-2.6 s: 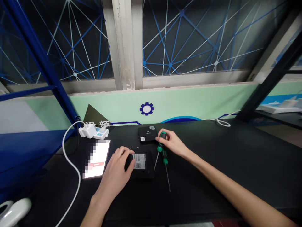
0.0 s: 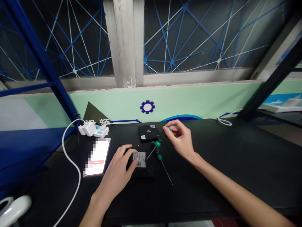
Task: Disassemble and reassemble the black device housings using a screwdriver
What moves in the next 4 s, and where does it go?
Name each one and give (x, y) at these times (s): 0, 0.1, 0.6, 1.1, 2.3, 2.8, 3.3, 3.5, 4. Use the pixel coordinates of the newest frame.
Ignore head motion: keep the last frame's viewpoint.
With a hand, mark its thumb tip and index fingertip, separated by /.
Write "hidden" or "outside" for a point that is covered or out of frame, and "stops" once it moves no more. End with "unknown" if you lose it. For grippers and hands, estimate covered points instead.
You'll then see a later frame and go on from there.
green and black screwdriver: (157, 144) (153, 145) (151, 143) (151, 144) (160, 138) stops
left hand: (136, 158)/(138, 154) (136, 158)/(138, 157) (134, 155)/(136, 159) (133, 157)/(135, 162) (136, 160)/(136, 149) (136, 160)/(135, 149) (136, 160)/(135, 148) (136, 159)/(135, 148) (143, 169)/(135, 148)
right hand: (164, 127)/(167, 128) (161, 129)/(165, 130) (160, 129)/(164, 131) (158, 130)/(159, 132) (156, 130)/(157, 137) (158, 128)/(159, 135) stops

